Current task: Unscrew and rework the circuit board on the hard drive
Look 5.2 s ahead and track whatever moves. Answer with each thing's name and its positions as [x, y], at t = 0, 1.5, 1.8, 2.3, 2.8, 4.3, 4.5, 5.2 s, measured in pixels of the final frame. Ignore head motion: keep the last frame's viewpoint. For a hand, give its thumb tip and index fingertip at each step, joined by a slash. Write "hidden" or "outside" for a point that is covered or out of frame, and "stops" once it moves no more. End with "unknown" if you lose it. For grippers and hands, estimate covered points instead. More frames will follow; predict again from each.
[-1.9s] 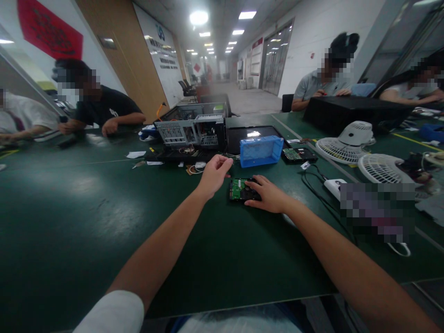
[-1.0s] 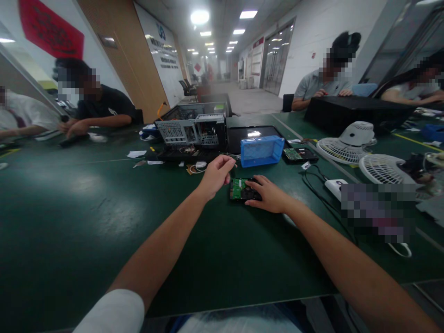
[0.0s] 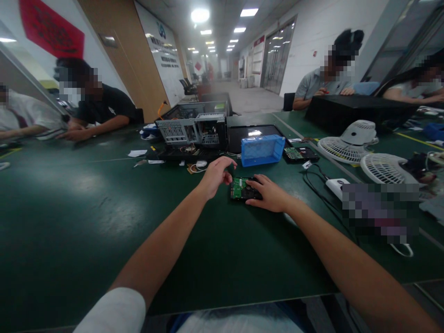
left hand: [232, 161]/[236, 164] [233, 160]/[236, 163] [234, 161]/[231, 163] [234, 161]/[236, 164] [233, 160]/[233, 162] [233, 160]/[234, 162] [233, 159]/[232, 161] [241, 169]/[240, 163]

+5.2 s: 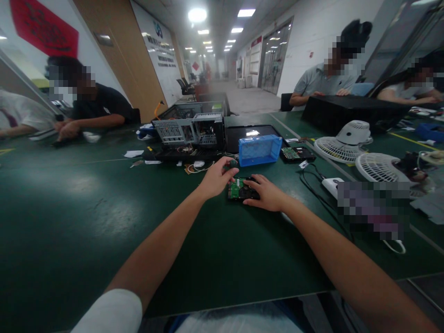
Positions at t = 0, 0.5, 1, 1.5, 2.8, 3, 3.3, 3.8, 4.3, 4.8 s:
screwdriver with dark green handle: [227, 169] [219, 184] [221, 191] [192, 169] [194, 178] [196, 173] [214, 173] [229, 185] stops
left hand: [238, 169]/[238, 164] [228, 164]/[227, 173] [232, 172]/[232, 179] [205, 168]/[205, 162] [198, 186]/[199, 185] [197, 183]/[197, 183] [219, 178]/[219, 179] [233, 188]/[233, 188] [233, 186]/[233, 187] [229, 186]/[233, 188]
right hand: [246, 203]/[244, 182] [245, 203]/[244, 181] [247, 202]/[243, 181] [254, 198]/[246, 175] [239, 187]/[250, 171] [241, 189]/[250, 172] stops

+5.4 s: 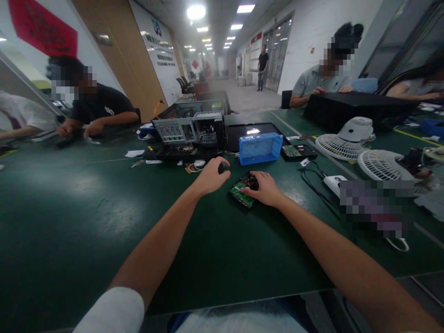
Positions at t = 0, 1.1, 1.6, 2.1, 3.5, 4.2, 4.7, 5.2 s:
screwdriver with dark green handle: [222, 169] [225, 164] [227, 164] [227, 165] [231, 172] stops
left hand: [230, 172]/[230, 166] [232, 165]/[229, 155] [232, 167]/[235, 159] [237, 163]/[239, 161] [234, 160]/[235, 161] [232, 162]/[236, 164] [232, 159]/[235, 163] [236, 163]/[236, 163]

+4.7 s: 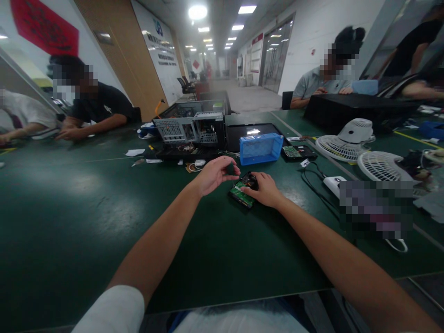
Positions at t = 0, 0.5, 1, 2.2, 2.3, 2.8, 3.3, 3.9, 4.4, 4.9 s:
left hand: [232, 160]/[235, 164] [236, 163]/[236, 163] [234, 164]/[238, 163] [233, 166]/[237, 168] [233, 166]/[237, 167] [232, 160]/[233, 159] [236, 163]/[234, 162] [234, 164]/[236, 163] [237, 165]/[235, 165] [239, 167]/[232, 163]

